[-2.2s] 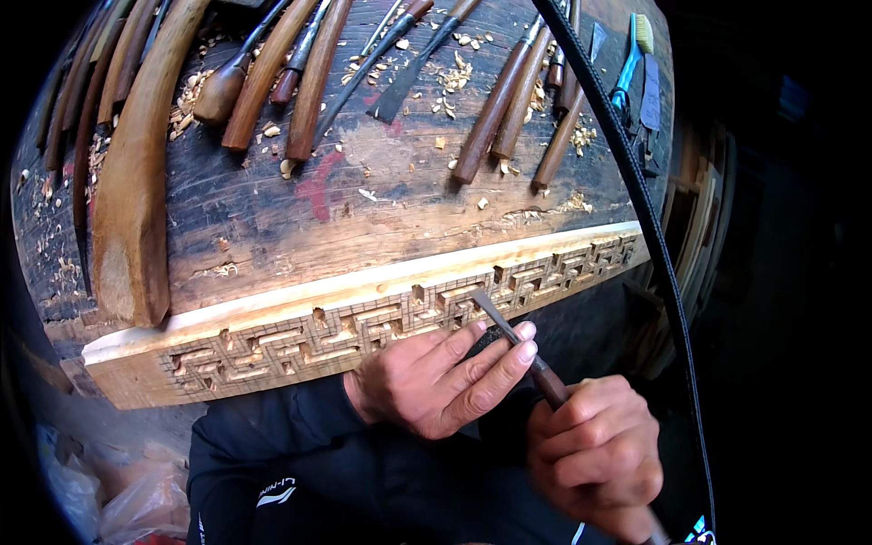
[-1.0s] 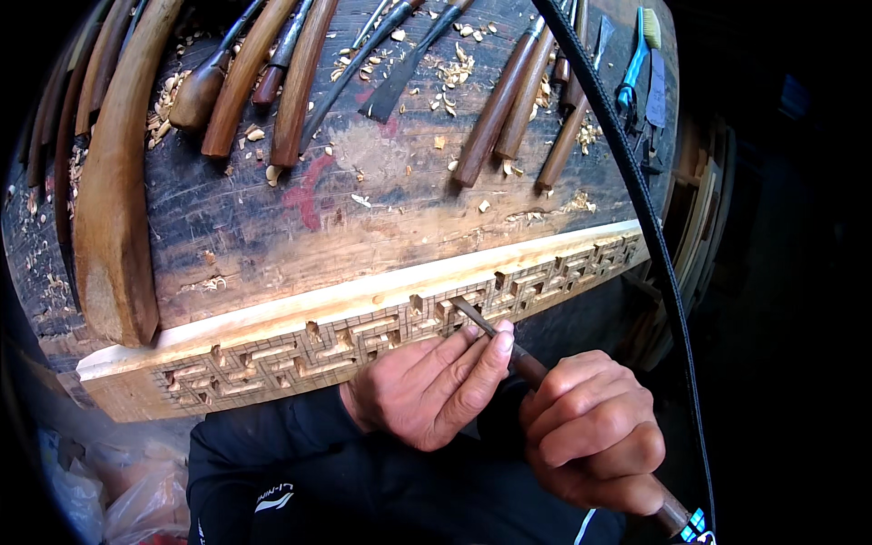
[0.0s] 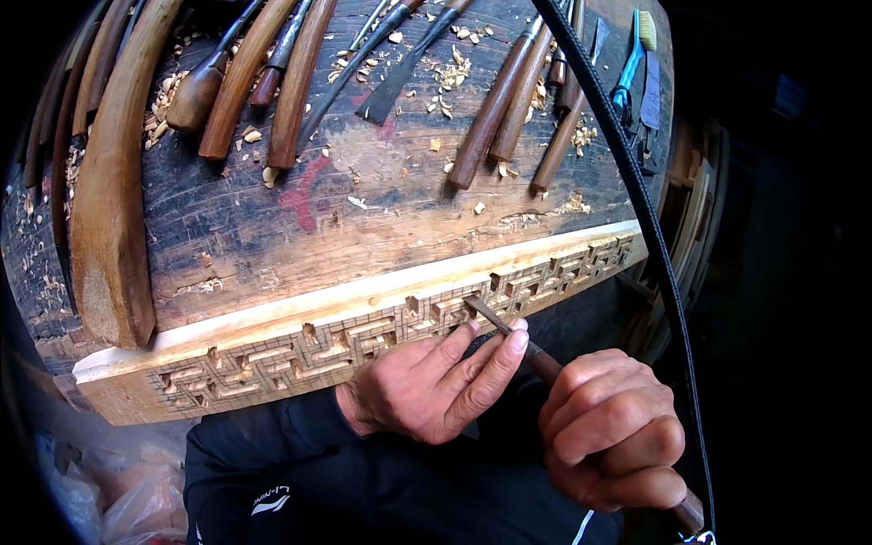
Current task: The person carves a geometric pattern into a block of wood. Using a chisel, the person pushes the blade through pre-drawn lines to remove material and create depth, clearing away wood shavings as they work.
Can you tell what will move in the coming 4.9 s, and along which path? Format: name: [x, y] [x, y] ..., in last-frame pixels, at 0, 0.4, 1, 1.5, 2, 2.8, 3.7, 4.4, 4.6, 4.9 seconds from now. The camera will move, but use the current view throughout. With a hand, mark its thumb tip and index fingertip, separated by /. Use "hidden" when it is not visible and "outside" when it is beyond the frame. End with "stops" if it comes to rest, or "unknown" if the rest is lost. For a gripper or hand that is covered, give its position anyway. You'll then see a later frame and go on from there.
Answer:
flat chisel with wooden handle: [545, 365] [533, 366] [547, 387] [516, 369] [563, 420] [532, 410] [539, 391] [546, 382] [530, 413] [527, 402]
left hand: [493, 369]/[512, 331] [488, 364]/[505, 330] [486, 367]/[515, 341] [479, 364]/[495, 334] [460, 402]/[501, 387] [467, 360]/[508, 345] [466, 347]/[510, 322] [484, 334]/[517, 320] [475, 363]/[516, 345] [471, 357]/[515, 337]
right hand: [674, 508]/[598, 461] [634, 510]/[571, 454] [646, 506]/[589, 470] [603, 520]/[550, 464] [610, 537]/[579, 490] [604, 533]/[555, 489] [635, 532]/[579, 476] [635, 495]/[571, 464] [609, 520]/[556, 482] [606, 514]/[550, 472]

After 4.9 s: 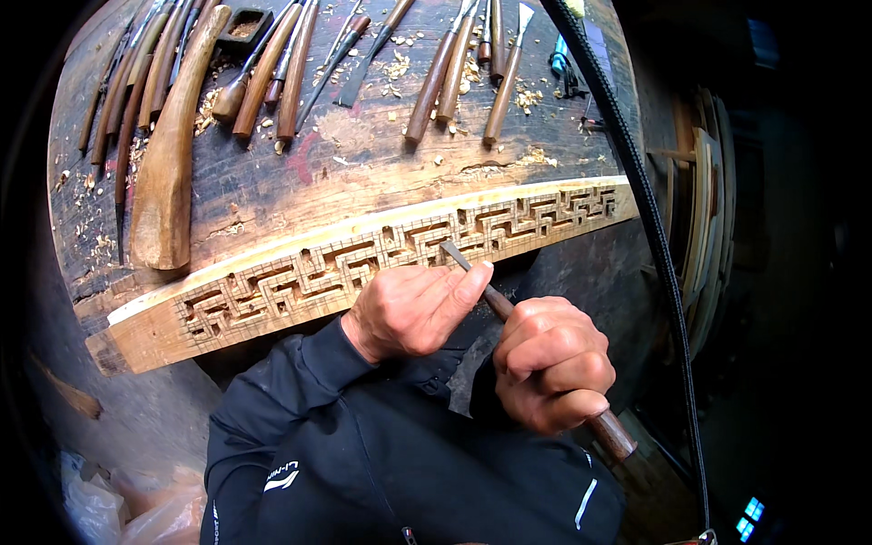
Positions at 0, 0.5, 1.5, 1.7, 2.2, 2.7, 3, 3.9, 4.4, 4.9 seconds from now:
flat chisel with wooden handle: [503, 308] [511, 334] [513, 327] [513, 324] [510, 321] [510, 327] [512, 321] [508, 347] [520, 333] [530, 320]
left hand: [459, 294]/[489, 259] [464, 302]/[482, 280] [473, 301]/[489, 275] [466, 303]/[488, 274] [463, 304]/[486, 274] [464, 305]/[487, 276] [464, 305]/[488, 274] [474, 316]/[490, 291] [465, 308]/[492, 280] [461, 304]/[492, 272]
right hand: [611, 418]/[539, 381] [611, 439]/[551, 401] [596, 440]/[538, 403] [598, 430]/[541, 400] [605, 421]/[542, 399] [594, 436]/[536, 405] [602, 425]/[542, 398] [526, 483]/[528, 428] [604, 481]/[558, 418] [647, 449]/[571, 400]

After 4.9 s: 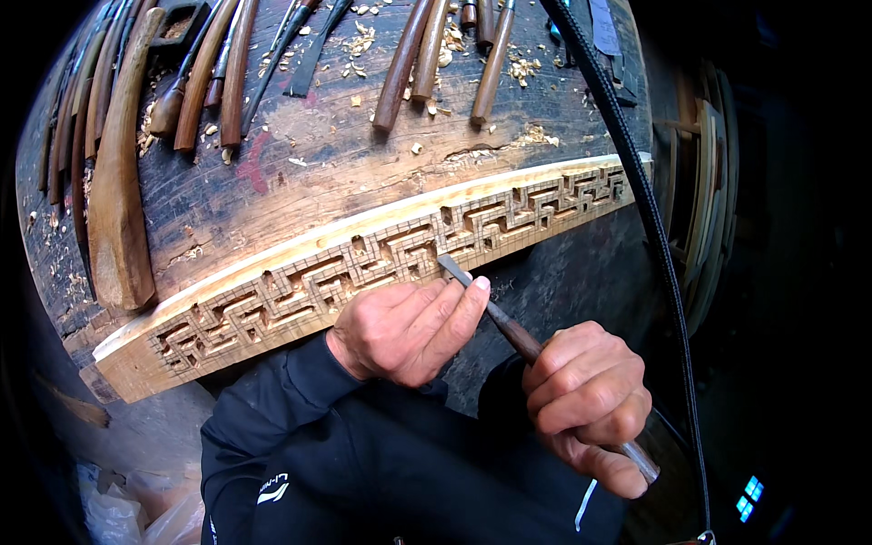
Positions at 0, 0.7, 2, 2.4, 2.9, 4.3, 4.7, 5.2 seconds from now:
flat chisel with wooden handle: [525, 342] [510, 307] [529, 343] [524, 337] [498, 319] [515, 314] [520, 314] [530, 317]
left hand: [449, 312]/[482, 280] [457, 296]/[475, 264] [463, 315]/[486, 279] [462, 308]/[480, 273] [464, 304]/[473, 269] [476, 311]/[487, 273] [476, 308]/[493, 271] [469, 314]/[490, 277]
right hand: [640, 499]/[567, 433] [650, 445]/[567, 385] [606, 479]/[594, 447] [611, 466]/[587, 439] [547, 445]/[560, 422] [530, 390]/[579, 397] [644, 498]/[594, 395] [697, 482]/[607, 411]

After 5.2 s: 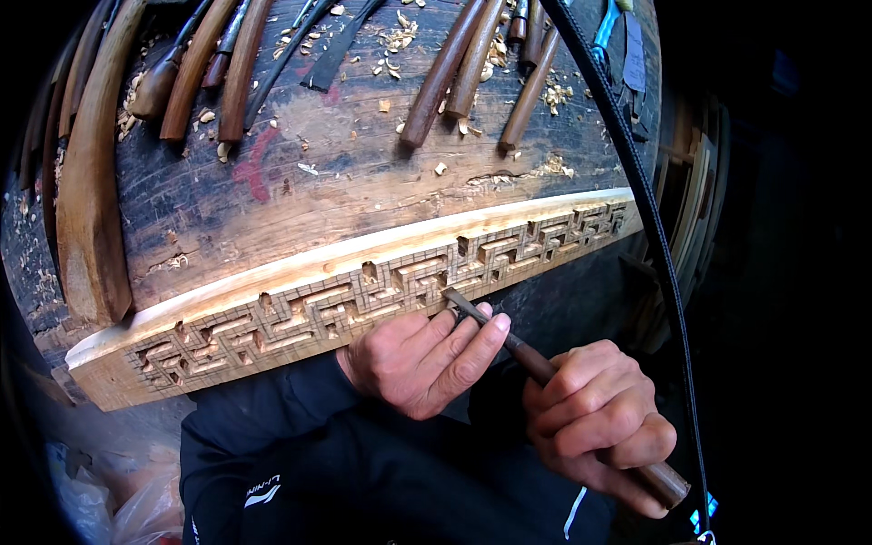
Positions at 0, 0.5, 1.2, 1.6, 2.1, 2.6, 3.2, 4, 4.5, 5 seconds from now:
flat chisel with wooden handle: [535, 364] [512, 359] [539, 360] [535, 351] [547, 358] [544, 356] [528, 385] [537, 340] [523, 382] [535, 356]
left hand: [467, 343]/[498, 316] [472, 345]/[485, 316] [474, 340]/[507, 311] [473, 338]/[502, 308] [476, 338]/[514, 311] [472, 339]/[503, 315] [474, 353]/[510, 331] [478, 341]/[499, 307] [472, 349]/[508, 323] [471, 344]/[500, 314]
right hand: [663, 517]/[598, 457] [603, 498]/[558, 456] [607, 474]/[588, 454] [601, 456]/[591, 441] [617, 520]/[597, 435] [652, 512]/[601, 443] [533, 523]/[530, 482] [641, 515]/[591, 426] [545, 525]/[524, 474] [623, 527]/[576, 447]

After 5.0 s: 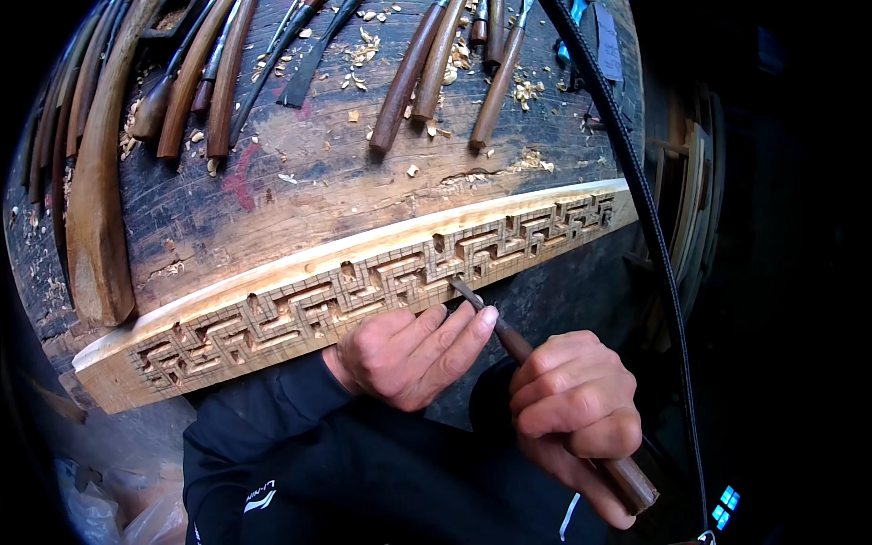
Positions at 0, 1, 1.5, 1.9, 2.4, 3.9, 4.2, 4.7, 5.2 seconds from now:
flat chisel with wooden handle: [518, 347] [539, 393] [497, 408] [497, 422] [454, 385] [423, 414] [413, 413] [420, 400] [406, 398]
long carved wooden block: [328, 298] [358, 275] [297, 303] stops
left hand: [459, 341]/[483, 308] [365, 314]/[325, 236] [316, 370]/[267, 348] [330, 361]/[334, 350] [390, 359]/[397, 336] [373, 365]/[385, 345] [374, 360]/[386, 340] [371, 360]/[385, 339] [371, 355]/[376, 336]
right hand: [617, 526]/[562, 440] [595, 525]/[559, 469] [610, 506]/[553, 465] [645, 513]/[577, 478] [608, 536]/[531, 473] outside/[500, 515] outside/[481, 526] outside/[508, 499] outside/[489, 507]

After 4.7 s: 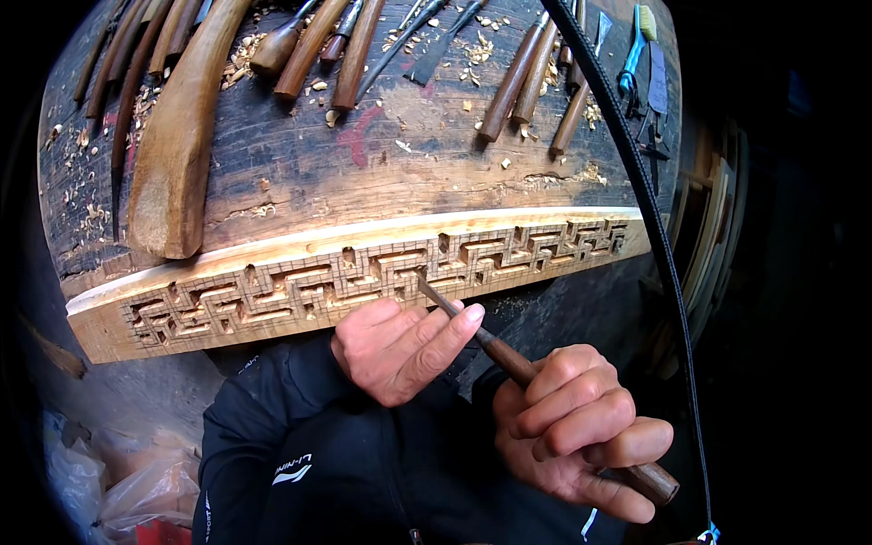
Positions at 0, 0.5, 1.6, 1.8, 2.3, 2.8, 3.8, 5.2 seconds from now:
flat chisel with wooden handle: [512, 362] [505, 357] [521, 377] [531, 362] [524, 355] [526, 351] [514, 384] [504, 371]
right hand: [637, 527]/[596, 449] [629, 541]/[592, 449] [627, 543]/[579, 475] [679, 484]/[600, 446] [686, 462]/[597, 440] [688, 460]/[601, 434] [576, 543]/[559, 485] [609, 521]/[561, 461]

